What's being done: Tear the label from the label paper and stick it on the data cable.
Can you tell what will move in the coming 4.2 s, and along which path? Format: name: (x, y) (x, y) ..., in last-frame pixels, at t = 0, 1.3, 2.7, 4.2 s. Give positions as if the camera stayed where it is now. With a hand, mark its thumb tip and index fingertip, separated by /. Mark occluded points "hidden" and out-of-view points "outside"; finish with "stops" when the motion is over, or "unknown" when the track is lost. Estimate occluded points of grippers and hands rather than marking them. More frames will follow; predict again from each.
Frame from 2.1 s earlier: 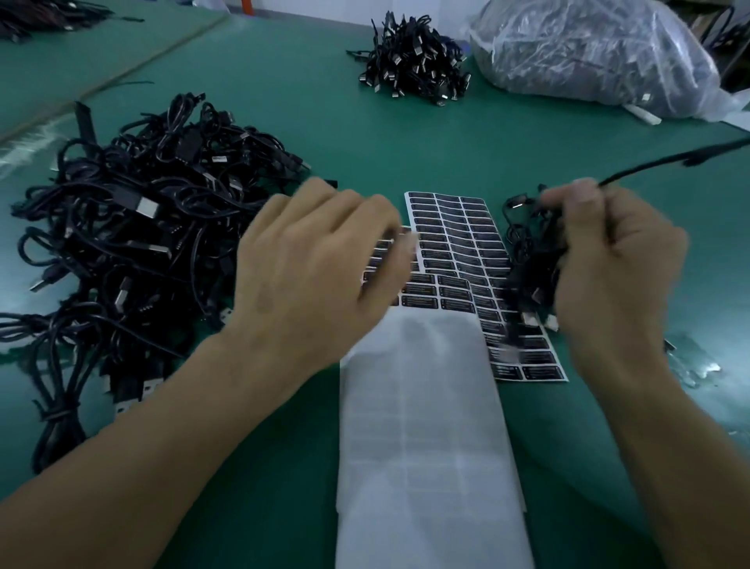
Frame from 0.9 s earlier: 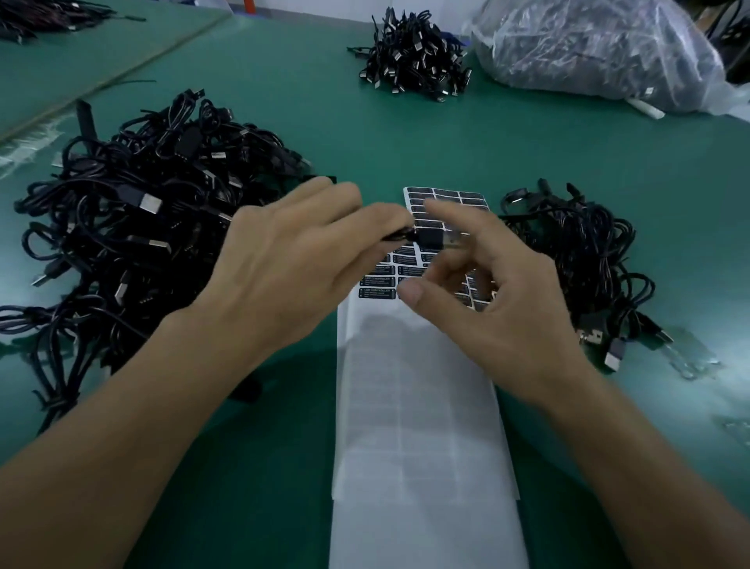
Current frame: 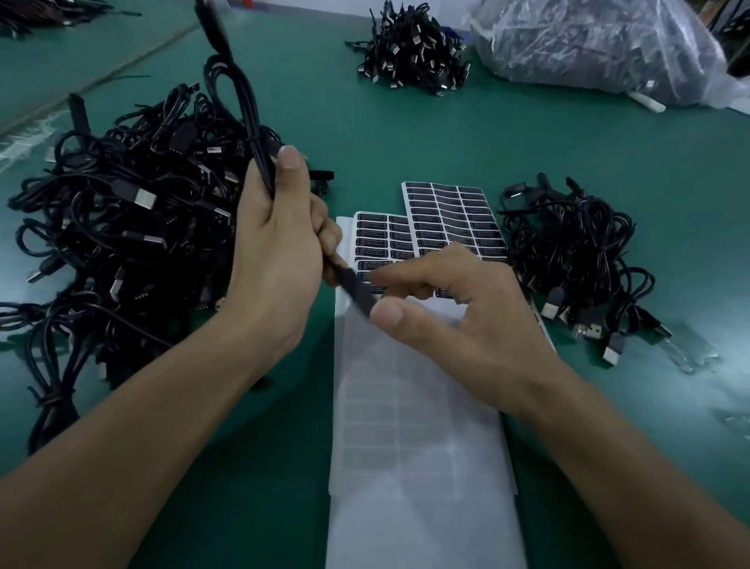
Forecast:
black USB cable: (252, 135) (398, 246) (403, 278) (359, 258)
mostly empty white label sheet: (420, 417) (420, 417) (401, 405) (395, 418)
left hand: (289, 143)/(306, 190) (394, 252)/(389, 271) (429, 284)/(427, 277) (388, 242)/(398, 263)
right hand: (378, 292)/(361, 280) (442, 253)/(457, 224) (432, 264)/(442, 247) (441, 287)/(460, 280)

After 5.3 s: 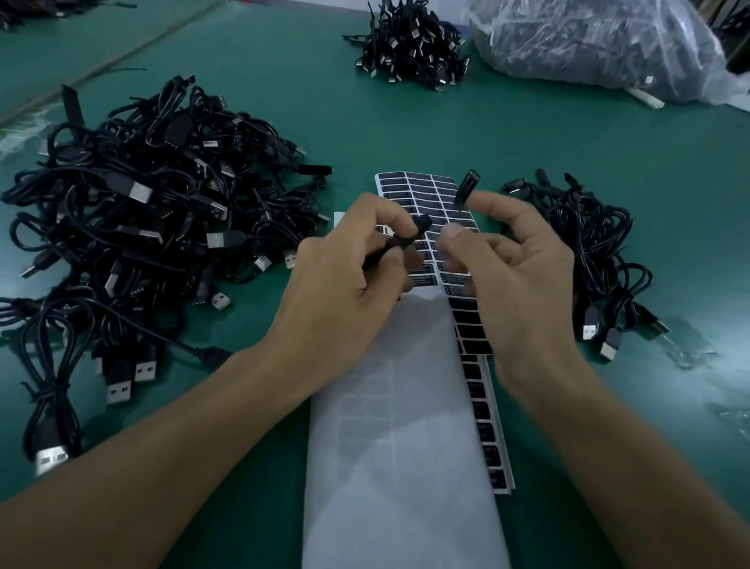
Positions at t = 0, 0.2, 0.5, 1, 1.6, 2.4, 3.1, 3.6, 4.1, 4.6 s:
black USB cable: (401, 238) (417, 244) (426, 239) (417, 226) (417, 242) (421, 237) (415, 240) stops
small black label: (466, 188) (471, 186) (473, 184) (452, 208) (429, 220) (431, 223) (427, 225) stops
left hand: (395, 247)/(411, 240) (410, 254)/(398, 243) (410, 257)/(415, 279) (404, 243)/(414, 249) (413, 255)/(412, 241) (414, 248)/(415, 250) (416, 256)/(419, 258) (430, 265)/(425, 257) (424, 262)/(416, 262) (427, 264)/(415, 264)
right hand: (445, 222)/(461, 196) (433, 236)/(468, 194) (438, 226)/(473, 195) (445, 222)/(446, 222) (426, 234)/(422, 232) (430, 233)/(429, 236) (430, 233)/(422, 240) (430, 237)/(425, 245) stops

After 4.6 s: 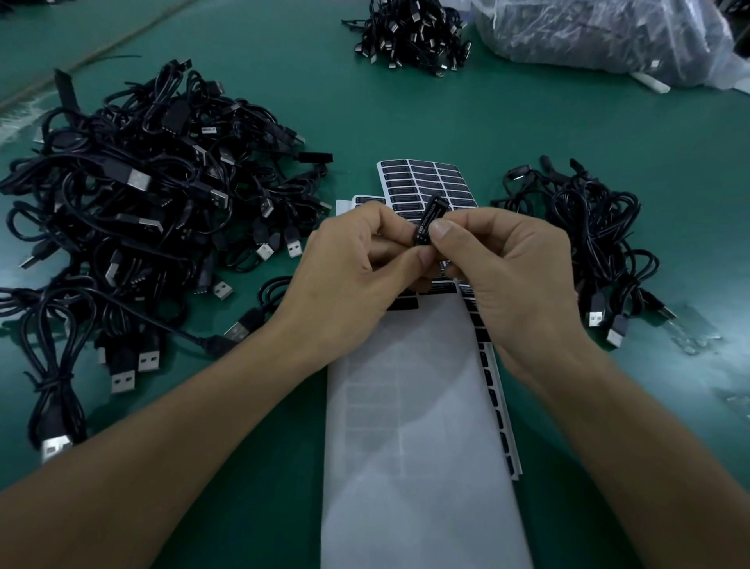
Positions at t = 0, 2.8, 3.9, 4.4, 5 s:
black USB cable: (423, 231) (479, 229) hidden hidden hidden
left hand: (432, 251)/(420, 251) (276, 128)/(322, 147) (236, 203)/(231, 168) (347, 168)/(362, 153) (436, 216)/(418, 180)
right hand: (433, 227)/(429, 230) (497, 182)/(482, 181) (488, 213)/(477, 205) (436, 238)/(432, 201) (432, 232)/(424, 223)

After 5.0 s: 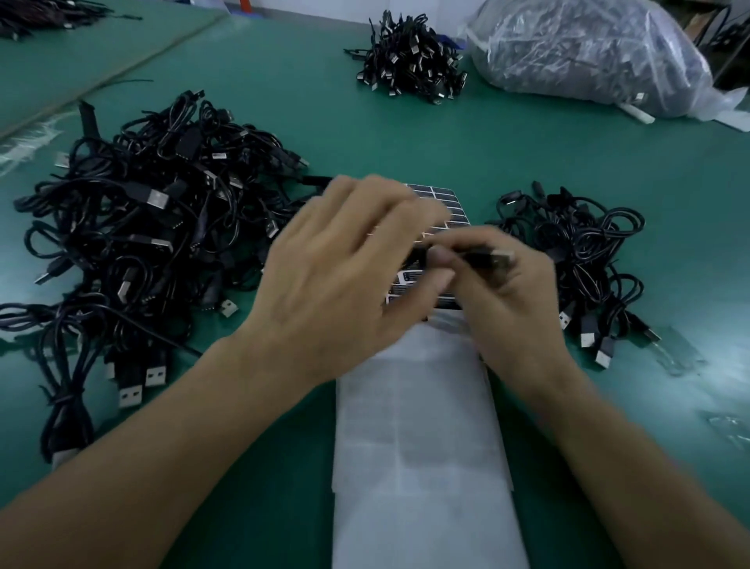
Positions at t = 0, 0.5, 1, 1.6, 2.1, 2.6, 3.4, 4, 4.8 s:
black USB cable: (463, 256) (459, 225) (397, 262) (392, 269) (395, 254) (396, 242) (407, 251) hidden hidden
mostly empty white label sheet: (422, 422) (422, 422) (422, 422) (422, 422) (425, 418) (422, 412) (411, 412) (378, 414) (377, 416)
left hand: (433, 243)/(418, 209) (390, 233)/(356, 275) (356, 203)/(378, 236) (434, 252)/(406, 250) (388, 242)/(377, 256) (373, 269)/(398, 278) (440, 296)/(409, 289) (430, 287)/(415, 301) (419, 285)/(418, 295)
right hand: (430, 256)/(422, 248) (487, 223)/(507, 209) (428, 255)/(421, 239) (421, 267)/(406, 258) (397, 312)/(431, 271) (422, 282)/(440, 239) (429, 287)/(434, 239) (424, 283)/(425, 255) (426, 278)/(435, 264)

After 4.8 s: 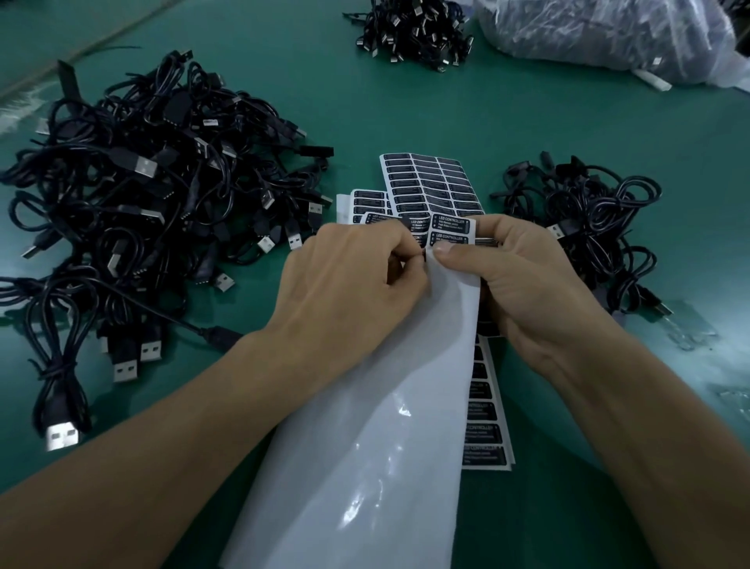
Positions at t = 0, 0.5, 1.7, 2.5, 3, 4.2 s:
black USB cable: hidden hidden hidden (430, 216) (417, 206) (423, 216)
mostly empty white label sheet: (377, 389) (383, 388) (439, 404) stops
small black label: hidden hidden hidden (485, 158) (466, 188) (438, 207)
left hand: (421, 255)/(420, 266) (433, 253)/(423, 266) (418, 217)/(421, 231) (413, 217)/(405, 219) (398, 214)/(409, 246) (419, 239)/(437, 230)
right hand: (429, 249)/(438, 235) (431, 237)/(436, 230) (424, 233)/(422, 231) (442, 210)/(484, 169) (463, 197)/(465, 203) (441, 212)/(430, 220)

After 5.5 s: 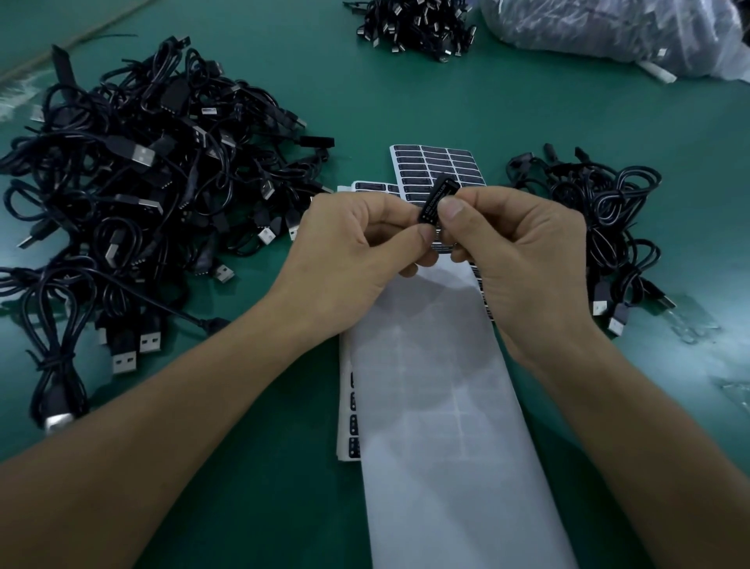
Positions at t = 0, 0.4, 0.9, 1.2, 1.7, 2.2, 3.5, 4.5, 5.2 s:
black USB cable: (429, 212) (431, 215) (425, 216) (426, 213) (428, 218) (417, 189) (480, 170) hidden hidden
mostly empty white label sheet: (443, 399) (443, 399) (443, 399) (443, 399) (443, 399) (440, 410) (408, 376) (434, 360) (434, 360)
left hand: (427, 233)/(440, 231) (423, 225)/(440, 237) (417, 226)/(429, 239) (411, 230)/(425, 243) (439, 229)/(424, 249) (422, 177)/(408, 175) (396, 247)/(378, 205) (270, 198)/(259, 157) (246, 84)/(254, 78)
right hand: (444, 203)/(437, 207) (441, 203)/(438, 208) (429, 212)/(434, 208) (432, 213)/(489, 188) (441, 191)/(430, 211) (363, 277)/(382, 265) (536, 156)/(526, 137) (517, 173)/(510, 167) (424, 232)/(412, 229)

